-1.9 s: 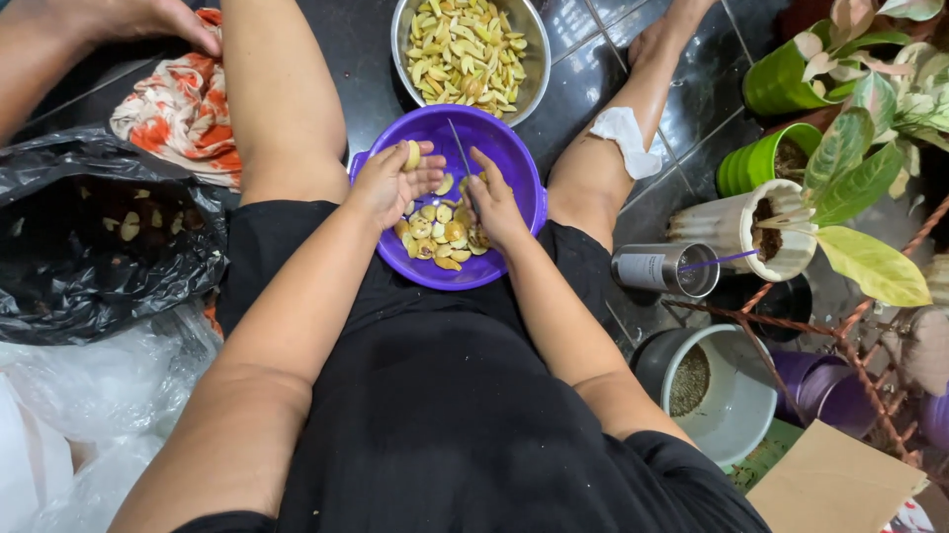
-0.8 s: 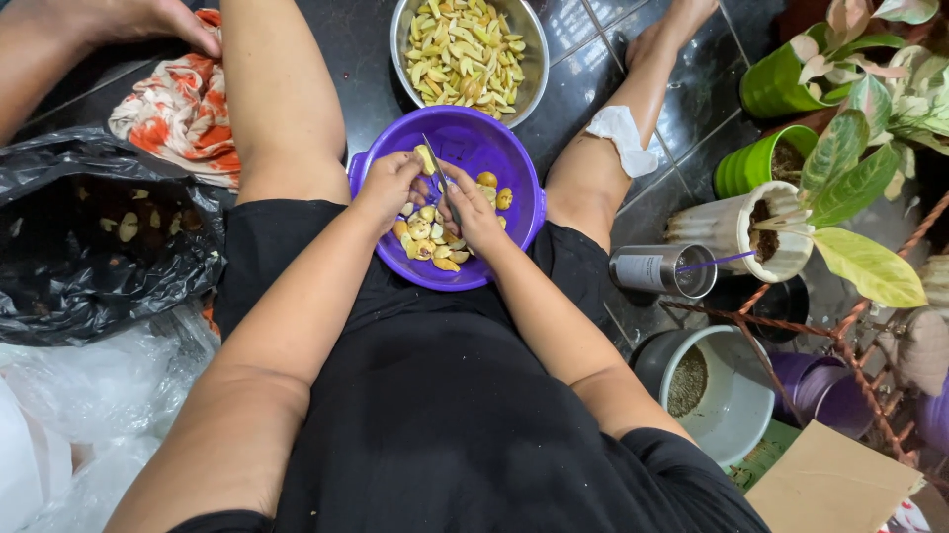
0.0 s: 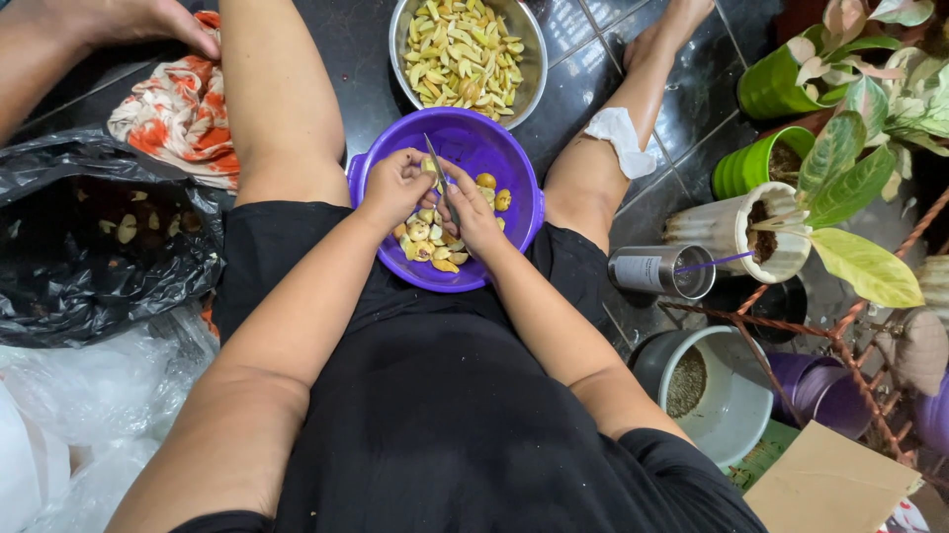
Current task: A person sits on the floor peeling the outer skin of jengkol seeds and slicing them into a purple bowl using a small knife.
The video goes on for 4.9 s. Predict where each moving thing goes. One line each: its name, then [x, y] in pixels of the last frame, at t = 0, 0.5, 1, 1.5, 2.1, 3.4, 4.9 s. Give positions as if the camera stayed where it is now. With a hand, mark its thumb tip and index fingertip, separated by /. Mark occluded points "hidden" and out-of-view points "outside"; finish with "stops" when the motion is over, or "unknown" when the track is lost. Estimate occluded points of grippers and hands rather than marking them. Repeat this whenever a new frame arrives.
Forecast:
left hand: [431, 174]/[430, 160] [417, 157]/[415, 152] [420, 158]/[417, 156] [422, 154]/[429, 173] [421, 162]/[433, 183] [426, 164]/[436, 184] [454, 167]/[438, 164]

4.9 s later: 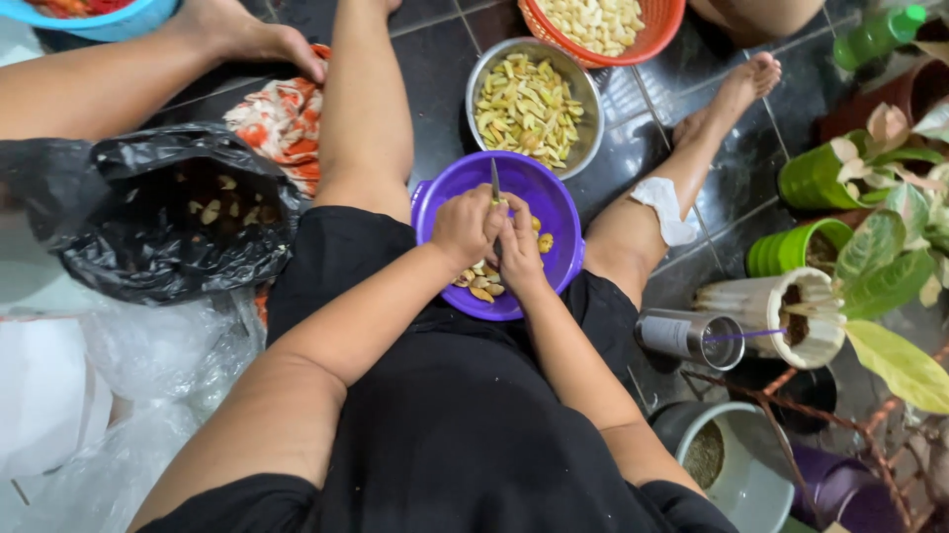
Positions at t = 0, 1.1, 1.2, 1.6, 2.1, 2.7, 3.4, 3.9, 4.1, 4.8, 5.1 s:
small knife with teal handle: [495, 200] [554, 149] [561, 149] [559, 213] [570, 140] [479, 223] [564, 142] [495, 207] stops
pale yellow jengkol seed: hidden hidden hidden hidden [482, 235] [470, 200] [470, 181] [480, 182] stops
left hand: [507, 208]/[491, 204] [518, 106]/[498, 145] [529, 111]/[510, 97] [488, 241]/[492, 239] [475, 244]/[477, 234] [473, 204]/[462, 195] [464, 183]/[455, 174] [475, 181]/[467, 174] stops
right hand: [510, 217]/[499, 192] [578, 128]/[549, 137] [583, 113]/[546, 123] [574, 197]/[556, 193] [564, 149]/[567, 120] [500, 234]/[492, 194] [562, 161]/[580, 127] [509, 218]/[497, 178] stops

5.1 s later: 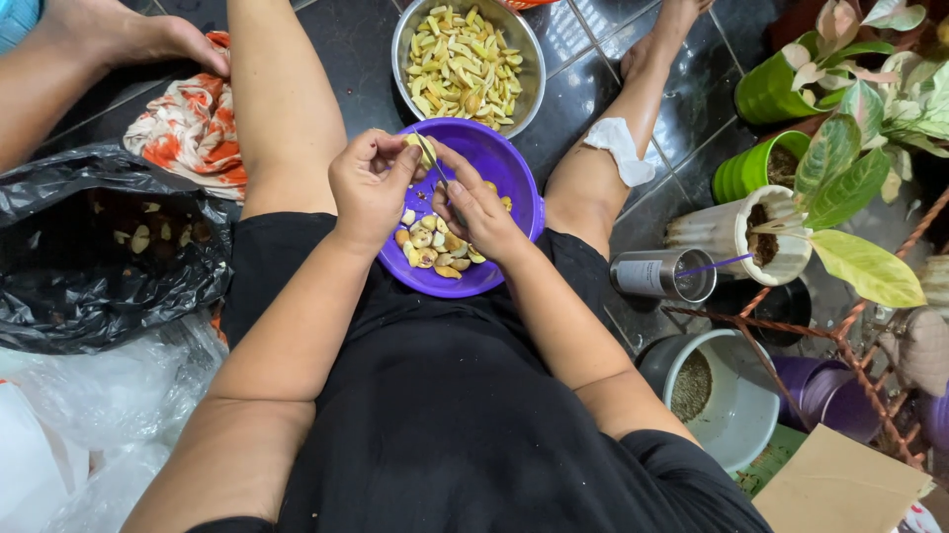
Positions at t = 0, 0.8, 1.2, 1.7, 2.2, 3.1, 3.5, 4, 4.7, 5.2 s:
small knife with teal handle: [440, 173] [439, 171] [442, 179] [441, 176] [442, 172] [474, 139] [518, 104] [504, 190] [455, 182] [455, 182]
pale yellow jengkol seed: [423, 148] [429, 152] [431, 159] [436, 162] [443, 171] [441, 161] hidden hidden hidden hidden
left hand: [417, 145]/[407, 142] [420, 142]/[424, 172] [416, 148]/[426, 176] [424, 152]/[435, 181] [430, 160]/[436, 187] [435, 146]/[438, 182] [454, 91]/[453, 106] [413, 227]/[414, 228] [440, 174]/[437, 170] [438, 171]/[432, 171]
right hand: [456, 182]/[432, 143] [461, 184]/[439, 141] [459, 197]/[438, 146] [458, 192]/[443, 147] [459, 188]/[446, 152] [490, 147]/[475, 129] [544, 55]/[492, 62] [506, 173]/[486, 162] [469, 193]/[452, 167] [468, 191]/[453, 163]

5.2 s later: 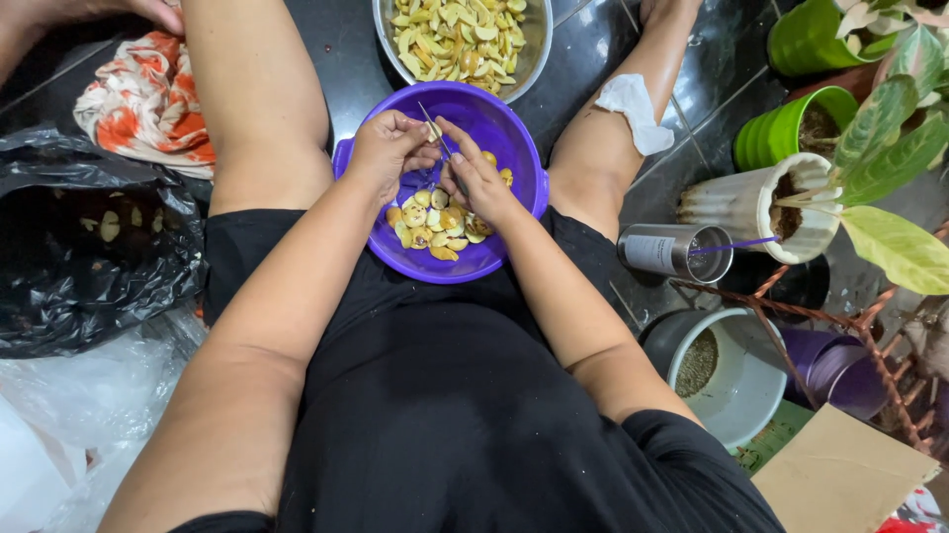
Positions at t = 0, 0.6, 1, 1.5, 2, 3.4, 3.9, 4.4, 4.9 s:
small knife with teal handle: [442, 141] [439, 143] [439, 141] [437, 136] [458, 141] [485, 127] [463, 141] [452, 145] [453, 146]
pale yellow jengkol seed: hidden hidden hidden hidden hidden hidden [440, 158] [445, 137] [446, 141]
left hand: [423, 127]/[416, 127] [424, 128]/[416, 131] [427, 129]/[420, 133] [430, 138]/[426, 137] [432, 135]/[425, 137] [422, 221]/[426, 205] [432, 159]/[434, 146] [437, 141]/[433, 127] [435, 141]/[433, 136]
right hand: [457, 152]/[439, 118] [454, 153]/[438, 120] [453, 150]/[436, 123] [453, 146]/[439, 127] [471, 129]/[455, 128] [485, 121]/[468, 99] [477, 150]/[459, 130] [465, 156]/[450, 127] [466, 156]/[450, 127]

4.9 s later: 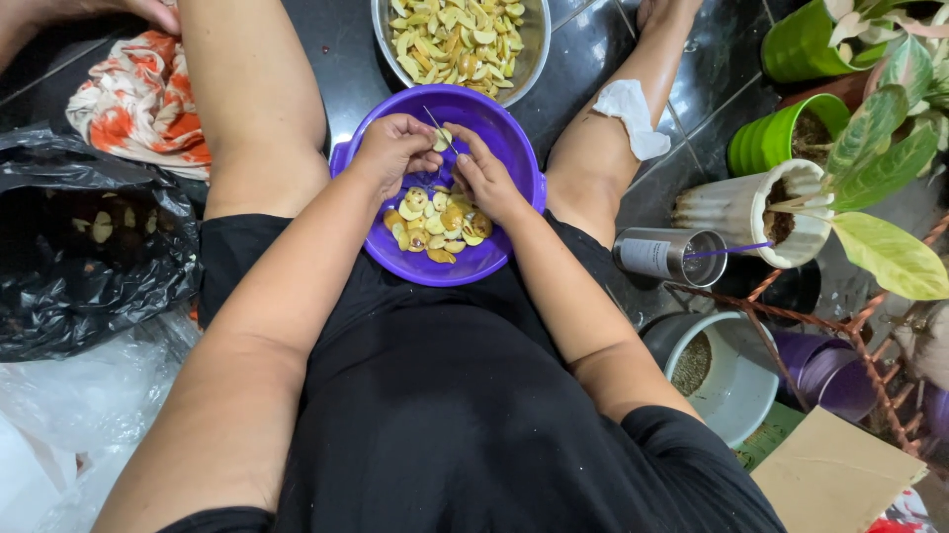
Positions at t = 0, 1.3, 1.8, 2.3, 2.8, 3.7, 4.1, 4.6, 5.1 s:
small knife with teal handle: [449, 145] hidden [443, 131] [442, 128] [452, 124] [524, 113] [510, 126] [460, 133] [455, 126]
pale yellow jengkol seed: [442, 139] [434, 119] [434, 112] [437, 118] [448, 128] hidden hidden hidden hidden
left hand: [431, 139]/[428, 134] [423, 123]/[422, 114] [425, 118]/[421, 108] [427, 124]/[424, 115] [435, 130]/[438, 123] [464, 146]/[468, 150] [435, 183]/[438, 179] [437, 117]/[441, 112] [434, 108]/[432, 105]
right hand: [462, 155]/[446, 125] [459, 106]/[449, 73] [457, 136]/[443, 98] [455, 135]/[440, 104] [466, 126]/[450, 112] [535, 86]/[519, 60] [521, 107]/[499, 86] [470, 139]/[451, 111] [466, 141]/[453, 103]

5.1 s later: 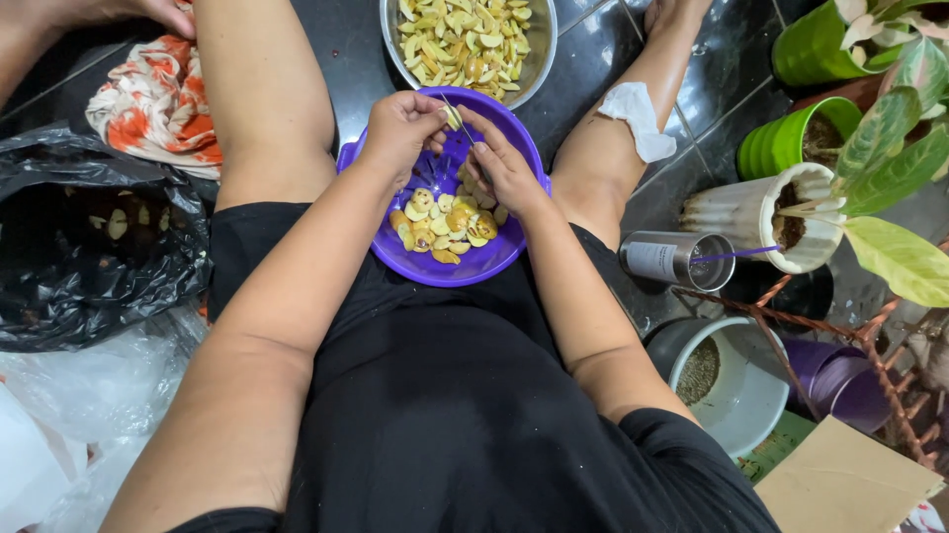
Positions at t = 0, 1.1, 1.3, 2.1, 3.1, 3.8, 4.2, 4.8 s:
small knife with teal handle: [464, 132] [459, 133] [457, 132] [508, 69] [482, 126] [454, 133] [452, 132] [460, 133]
pale yellow jengkol seed: [451, 117] [454, 125] [454, 127] [457, 45] hidden hidden hidden hidden
pale yellow jengkol seed: hidden hidden hidden hidden [440, 159] [443, 122] [448, 126] [454, 117]
left hand: [444, 114]/[443, 111] [443, 123]/[445, 116] [441, 124]/[444, 119] [445, 42]/[447, 35] [426, 161]/[431, 157] [435, 120]/[438, 117] [437, 123]/[438, 123] [439, 114]/[450, 131]
right hand: [475, 146]/[463, 109] [467, 143]/[460, 112] [466, 143]/[459, 114] [517, 46]/[504, 28] [494, 154]/[494, 106] [469, 146]/[459, 111] [466, 148]/[459, 113] [467, 144]/[468, 102]

